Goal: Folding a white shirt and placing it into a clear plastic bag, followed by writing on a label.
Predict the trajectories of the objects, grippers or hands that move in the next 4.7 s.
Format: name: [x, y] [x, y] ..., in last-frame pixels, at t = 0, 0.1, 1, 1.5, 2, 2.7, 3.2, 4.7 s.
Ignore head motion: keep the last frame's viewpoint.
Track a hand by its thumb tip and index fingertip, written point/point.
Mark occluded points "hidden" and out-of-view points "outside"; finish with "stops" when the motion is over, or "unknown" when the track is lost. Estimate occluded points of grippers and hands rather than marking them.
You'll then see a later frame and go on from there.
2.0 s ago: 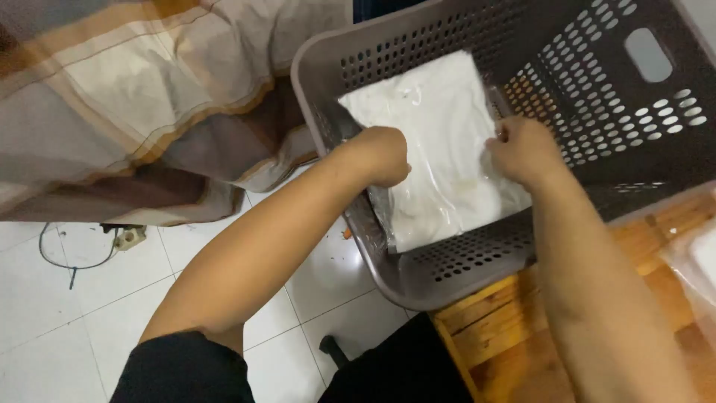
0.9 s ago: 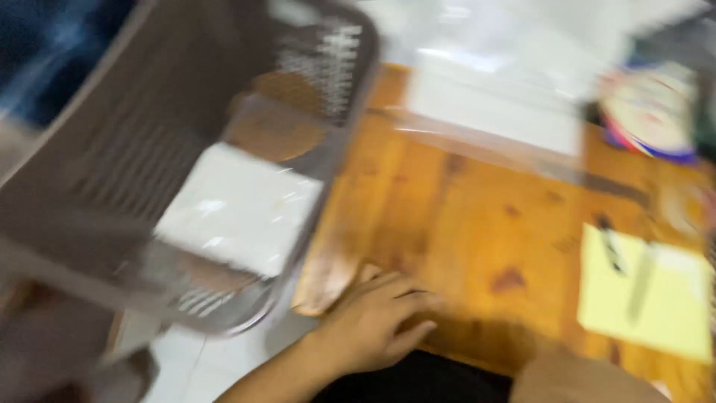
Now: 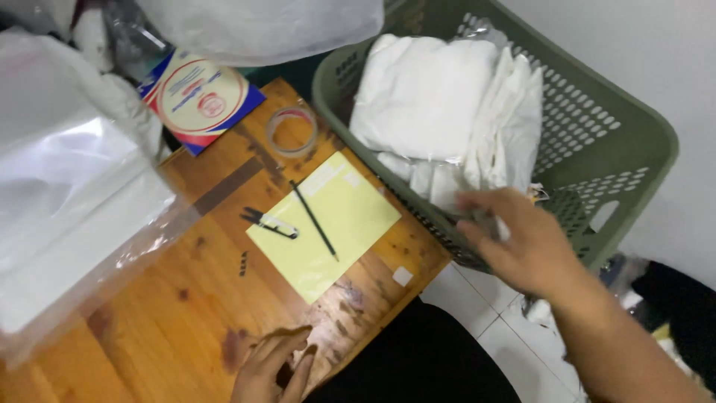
folded white 5XL shirt: [517, 140] [517, 140] [524, 143] [490, 156] [447, 172] [420, 173] [403, 183] [334, 213]
clear plastic shirt bag: [517, 140] [517, 140] [524, 143] [490, 156] [447, 172] [420, 173] [403, 183] [334, 213]
roll of clear tape: [292, 131] [292, 131] [292, 131] [292, 131] [238, 146] [297, 185] [276, 176] [238, 129]
yellow label sheet: [323, 227] [323, 227] [323, 227] [323, 227] [323, 227] [266, 220] [246, 211] [219, 164]
dark green pencil: [314, 221] [314, 221] [314, 221] [314, 221] [314, 221] [314, 221] [268, 193] [225, 159]
black and white thread snips: [271, 223] [271, 223] [271, 223] [271, 223] [271, 223] [271, 223] [226, 204] [190, 171]
left hand: [312, 354]/[310, 330] [309, 341]/[308, 320] [316, 331]/[301, 298] [304, 307]/[287, 272] [259, 176]/[257, 157] [346, 252]/[315, 212] [330, 258]/[308, 222] [279, 205]/[243, 176]
right hand: [465, 229]/[461, 201] [491, 190]/[500, 149] [557, 146]/[556, 120] unknown

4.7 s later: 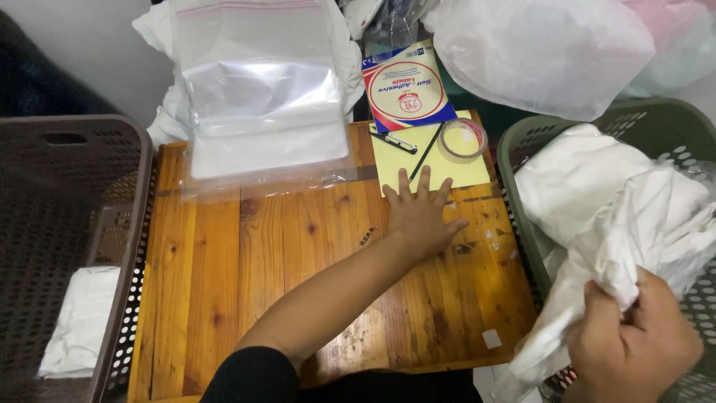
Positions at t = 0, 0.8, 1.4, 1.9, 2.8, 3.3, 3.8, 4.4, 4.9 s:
folded white 5XL shirt: [593, 280] [393, 278] [369, 271] [368, 279] [341, 286] [350, 282] [331, 275] [314, 277] [304, 276]
clear plastic shirt bag: [593, 280] [393, 279] [362, 272] [361, 281] [332, 287] [343, 283] [317, 278] stops
left hand: [466, 220]/[449, 177] [339, 318]/[355, 286] [252, 277]/[280, 264] [259, 264]/[263, 250] [223, 260]/[228, 242] [224, 259]/[229, 241] [217, 260]/[223, 247] [201, 255]/[223, 246] [201, 273]/[197, 264]
right hand: [596, 282]/[602, 278] [451, 252]/[487, 231] [438, 267]/[444, 248] [448, 254]/[423, 241] [409, 273]/[390, 263] [428, 273]/[411, 274] [392, 279]/[393, 287] [441, 256]/[441, 269] [453, 271]/[452, 275]

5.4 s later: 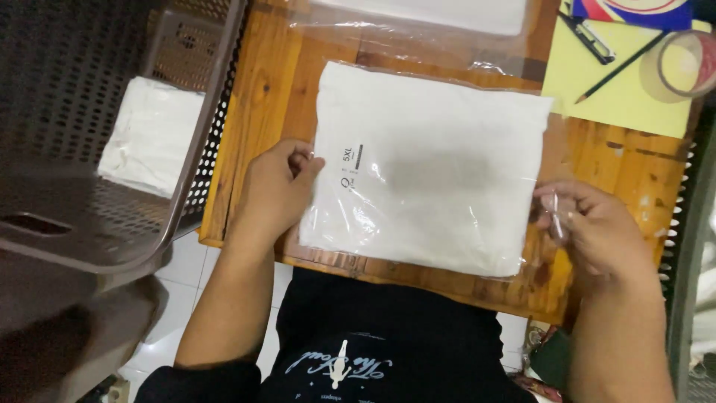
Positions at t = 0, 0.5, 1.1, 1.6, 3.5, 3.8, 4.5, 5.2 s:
folded white 5XL shirt: [427, 170] [425, 173] [430, 173] [439, 181] hidden hidden [374, 161] [317, 140]
clear plastic shirt bag: [436, 172] [430, 176] [433, 177] [438, 187] [418, 184] [424, 211] [508, 176] outside
left hand: [318, 161]/[318, 158] [310, 154]/[313, 162] [310, 155]/[312, 164] [303, 149]/[305, 161] [304, 150]/[303, 146] [312, 160]/[311, 141] [323, 179]/[338, 134] [277, 133]/[276, 128]
right hand: [545, 199]/[535, 197] [510, 192]/[539, 187] [508, 188]/[529, 200] [541, 199]/[542, 206] unknown

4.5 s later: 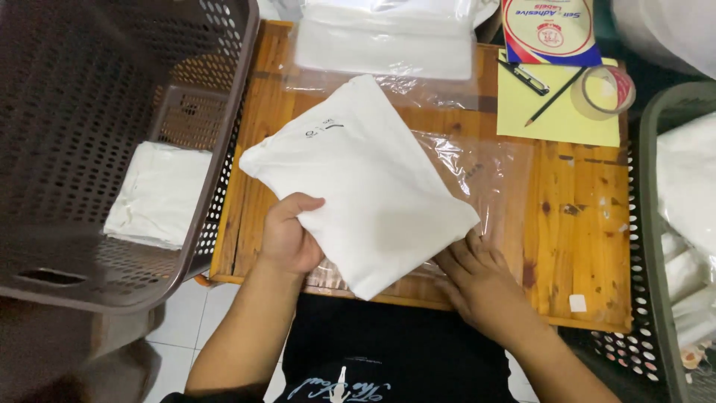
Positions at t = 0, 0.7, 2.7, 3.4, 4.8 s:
folded white 5XL shirt: [360, 188] [306, 181] [389, 211] [386, 202] [386, 202]
clear plastic shirt bag: [475, 190] outside outside stops
roll of clear tape: [605, 90] [605, 90] [605, 90] [601, 86] [588, 103]
yellow label sheet: [557, 101] [557, 101] [557, 101] [557, 101] [532, 154]
dark green pencil: [556, 96] [556, 96] [556, 96] [556, 96] [562, 125]
black and white thread snips: [524, 77] [524, 77] [524, 77] [524, 77] [511, 155]
left hand: [318, 205]/[327, 168] [273, 177]/[272, 173] [337, 126]/[328, 104] [383, 153]/[384, 132] [527, 197]/[526, 145]
right hand: [439, 285]/[432, 248] outside outside [590, 105]/[613, 75] [568, 145]/[572, 155]

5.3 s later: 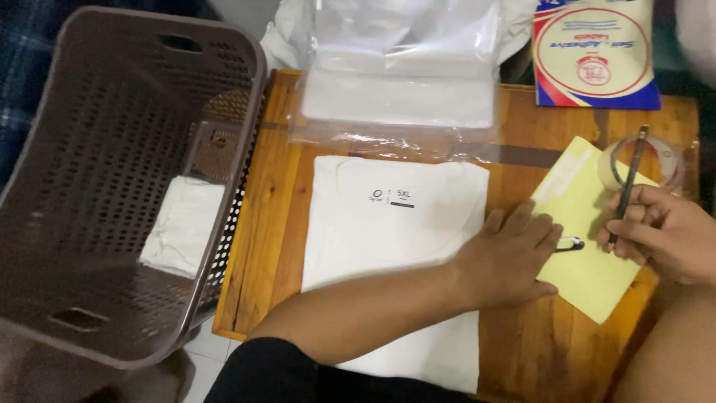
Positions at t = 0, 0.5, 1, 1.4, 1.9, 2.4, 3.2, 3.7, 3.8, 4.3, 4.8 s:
yellow label sheet: [584, 229] [570, 231] [571, 231] [559, 234] [553, 236] [550, 233] [555, 232] stops
dark green pencil: [628, 187] [614, 187] [665, 153] [678, 193] [633, 186] [631, 187] [627, 188] [627, 188] [629, 189] stops
black and white thread snips: [566, 244] [541, 248] stops
left hand: [554, 295]/[555, 228] [539, 298]/[548, 227] [560, 299]/[539, 238] [555, 278]/[531, 236] [548, 263]/[539, 220] stops
right hand: [605, 221]/[605, 211] [598, 207]/[605, 189] [591, 200]/[605, 181] [574, 197]/[576, 187] [551, 200]/[553, 189] [553, 199]/[556, 191] [548, 198]/[553, 190] [550, 198]/[552, 190] [553, 198]/[555, 190] stops

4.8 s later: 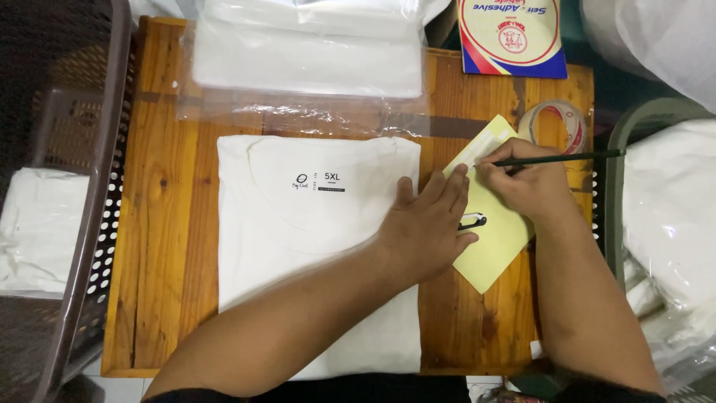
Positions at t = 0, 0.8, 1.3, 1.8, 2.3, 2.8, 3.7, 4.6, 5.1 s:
yellow label sheet: [490, 206] [490, 208] [491, 207] [492, 206] [492, 207] [488, 212] [486, 218] [479, 240] [479, 252]
dark green pencil: [550, 158] [552, 160] [558, 162] [551, 158] [552, 157] [571, 147] [552, 163] [566, 171] [553, 193]
left hand: [475, 234]/[465, 189] [475, 234]/[463, 188] [476, 235]/[465, 188] [474, 234]/[465, 188] [475, 234]/[466, 189] [476, 233]/[463, 197] [448, 221]/[459, 203] [451, 215]/[458, 200] [455, 229]/[465, 198]
right hand: [481, 165]/[484, 160] [483, 164]/[485, 159] [487, 163]/[488, 157] [487, 161]/[485, 156] [487, 161]/[486, 154] [496, 155]/[499, 148] [482, 171]/[486, 162] [490, 185]/[492, 175] [487, 199]/[488, 192]

